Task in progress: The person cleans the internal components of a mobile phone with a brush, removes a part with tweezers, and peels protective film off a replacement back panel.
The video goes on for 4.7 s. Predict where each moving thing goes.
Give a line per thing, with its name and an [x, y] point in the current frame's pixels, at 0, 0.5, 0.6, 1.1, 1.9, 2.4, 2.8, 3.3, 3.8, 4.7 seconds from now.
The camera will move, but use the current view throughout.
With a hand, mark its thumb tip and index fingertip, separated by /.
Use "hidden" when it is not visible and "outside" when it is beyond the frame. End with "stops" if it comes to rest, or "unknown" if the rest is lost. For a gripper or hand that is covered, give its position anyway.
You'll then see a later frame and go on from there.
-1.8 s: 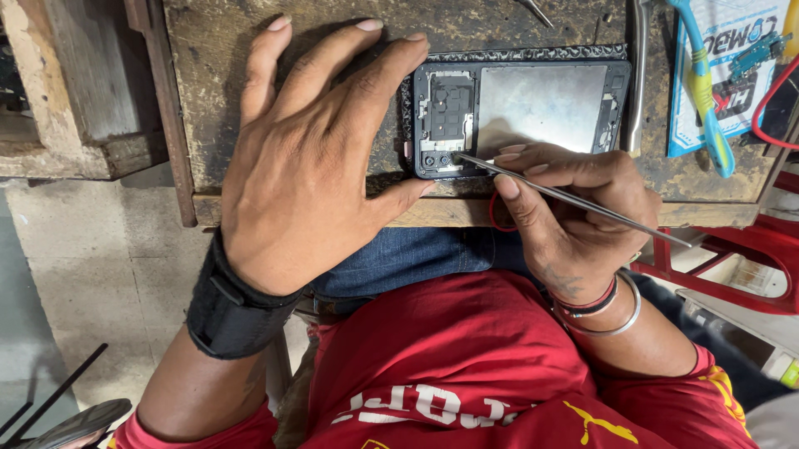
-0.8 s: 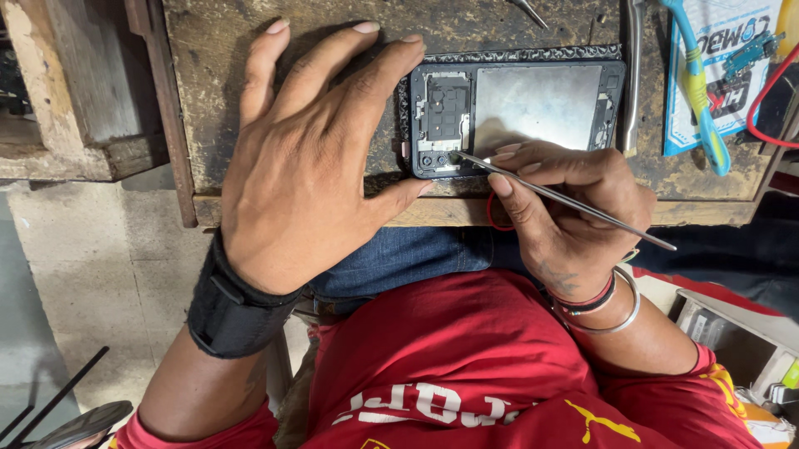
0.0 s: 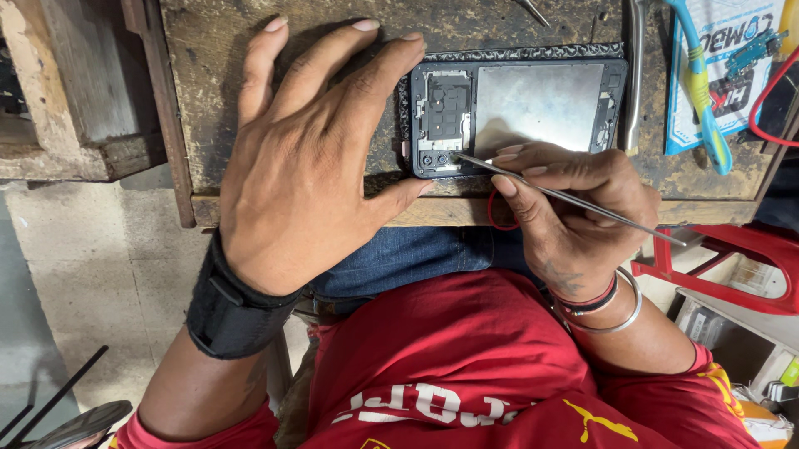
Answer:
metal tweezers: [572, 200] [571, 201] [570, 201] [564, 206] [571, 198] [575, 202] [564, 207] [565, 207] [568, 199] [556, 248]
left hand: [420, 180]/[409, 39] [420, 178]/[409, 38] [421, 178]/[409, 38] [421, 179]/[411, 38] [419, 180]/[409, 44] [419, 181]/[408, 42] [421, 180]/[411, 42] [422, 182]/[411, 43] [418, 183]/[409, 44] [426, 215]/[435, 205]
right hand: [504, 175]/[538, 173] [502, 175]/[540, 170] [501, 175]/[539, 169] [501, 176]/[535, 169] [499, 176]/[536, 172] [505, 176]/[548, 172] [499, 179]/[540, 171] [499, 176]/[534, 171] [500, 175]/[537, 174] [485, 233]/[523, 230]

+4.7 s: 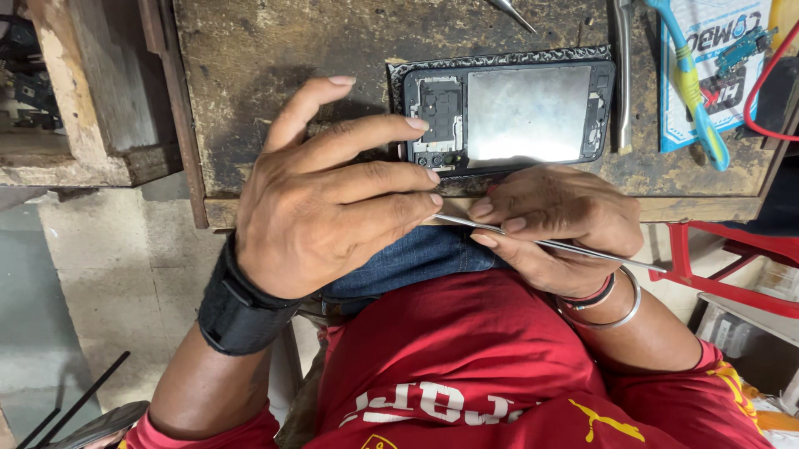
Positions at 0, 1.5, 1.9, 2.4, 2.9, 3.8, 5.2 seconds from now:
metal tweezers: [549, 243] [522, 104] [519, 113] [525, 111] [515, 117] [588, 113] [723, 128]
left hand: [422, 213]/[430, 204] [412, 192]/[422, 144] [416, 188]/[426, 142] [418, 187]/[423, 147] [415, 184]/[425, 141] [415, 187]/[425, 143] [419, 190]/[426, 148]
right hand: [480, 230]/[516, 226] [449, 93]/[456, 85] [445, 93]/[450, 86] [449, 91]/[458, 90] [438, 96]/[450, 92] [507, 87]/[517, 88] [651, 101]/[663, 98]

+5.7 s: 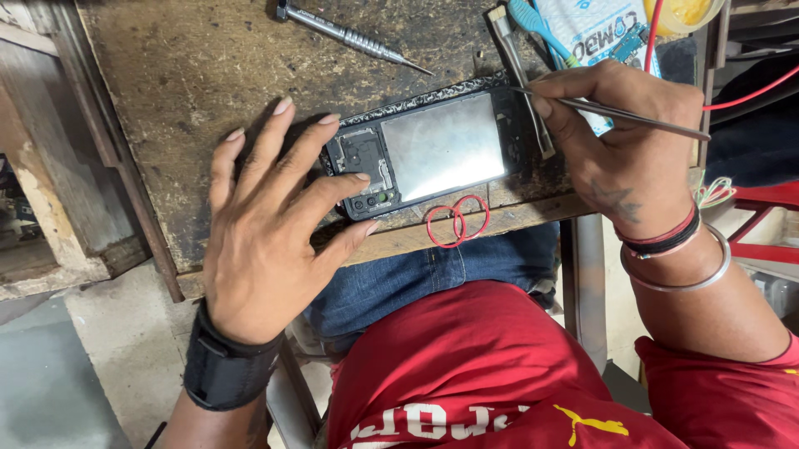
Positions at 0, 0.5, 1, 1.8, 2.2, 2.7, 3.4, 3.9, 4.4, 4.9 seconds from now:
metal tweezers: [609, 112] [597, 145] [610, 175] [595, 133] [598, 183] [612, 200] [598, 136] [590, 135] [582, 142] [588, 142]
right hand: [546, 103]/[549, 96] [543, 121]/[548, 114] [547, 150]/[555, 140] [556, 115]/[548, 109] [548, 154]/[550, 148] [549, 173]/[552, 166] [559, 115]/[546, 110] [541, 108]/[541, 108] stops

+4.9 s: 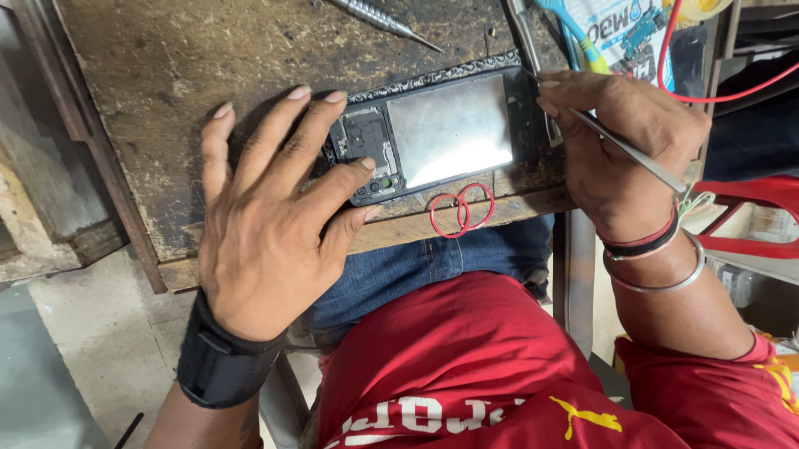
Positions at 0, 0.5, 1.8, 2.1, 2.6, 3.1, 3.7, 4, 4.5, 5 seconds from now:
metal tweezers: [605, 132] [609, 136] [622, 93] [649, 130] [477, 242] [595, 115] [568, 106] stops
blue and green toothbrush: [595, 60] [595, 60] [595, 60] [595, 60] [595, 60] [595, 60] [595, 60] [595, 60] [618, 64] [639, 108]
left hand: [367, 210]/[363, 173] [366, 211]/[364, 173] [369, 215]/[362, 175] [379, 219]/[370, 173] [372, 222]/[363, 220] [362, 192]/[312, 177] [380, 220]/[329, 109] [377, 218]/[332, 112] stops
right hand: [558, 102]/[559, 101] [558, 105]/[560, 104] [542, 81]/[556, 74] [573, 130]/[584, 119] [407, 247]/[406, 225] [597, 130]/[612, 151] [551, 131]/[572, 120] [587, 123]/[612, 115] [631, 121]/[647, 101] [636, 136]/[659, 129]

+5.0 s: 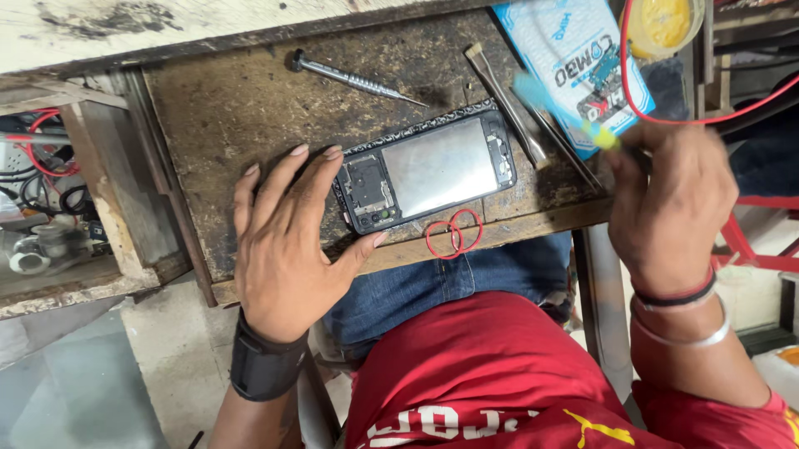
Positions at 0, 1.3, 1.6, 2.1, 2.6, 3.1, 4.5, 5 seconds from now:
blue and green toothbrush: [595, 131] [428, 195] [510, 169] [451, 182] [566, 219] [557, 197] [438, 236] [407, 187]
left hand: [377, 238]/[333, 153] [370, 238]/[313, 147] [372, 238]/[314, 145] [369, 241]/[313, 150] [370, 235]/[321, 149] [368, 235]/[320, 151] [369, 241]/[317, 150] [366, 239]/[311, 146]
right hand: [609, 154]/[624, 147] [466, 223]/[439, 190] [527, 192]/[512, 162] [481, 206]/[460, 174] [585, 233]/[574, 203] [578, 214]/[566, 183] [489, 251]/[443, 230] [454, 205]/[413, 179]

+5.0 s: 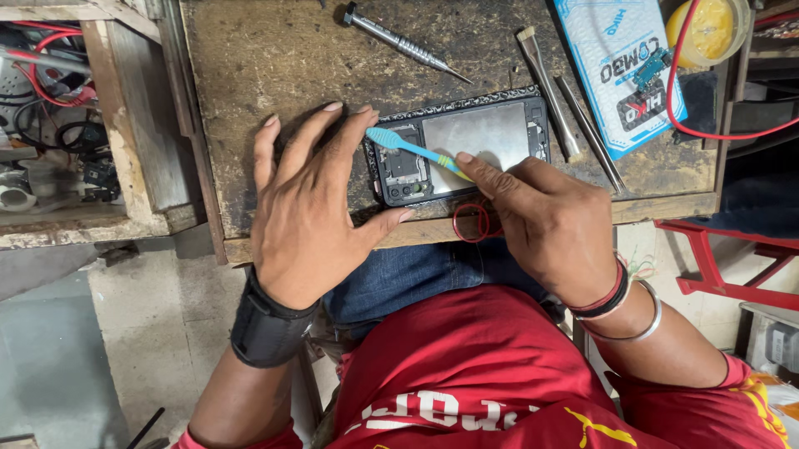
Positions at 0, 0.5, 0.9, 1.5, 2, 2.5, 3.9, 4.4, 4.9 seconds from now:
blue and green toothbrush: [453, 166] [592, 133] [565, 107] [586, 100] [586, 100] [586, 100] hidden hidden hidden
dark smartphone with open back: [458, 152] [458, 152] [458, 152] [447, 162] [465, 129] [395, 67] [483, 145] [478, 138] [473, 131]
left hand: [403, 215]/[368, 111] [402, 213]/[365, 114] [404, 211]/[367, 110] [393, 218]/[367, 127] [368, 178]/[332, 93] [221, 78]/outside unknown
right hand: [496, 190]/[464, 157] [614, 158]/[600, 122] [588, 145]/[575, 110] [487, 203]/[472, 135] [509, 162]/[514, 146] [451, 131]/[411, 95] [461, 150]/[455, 135] unknown

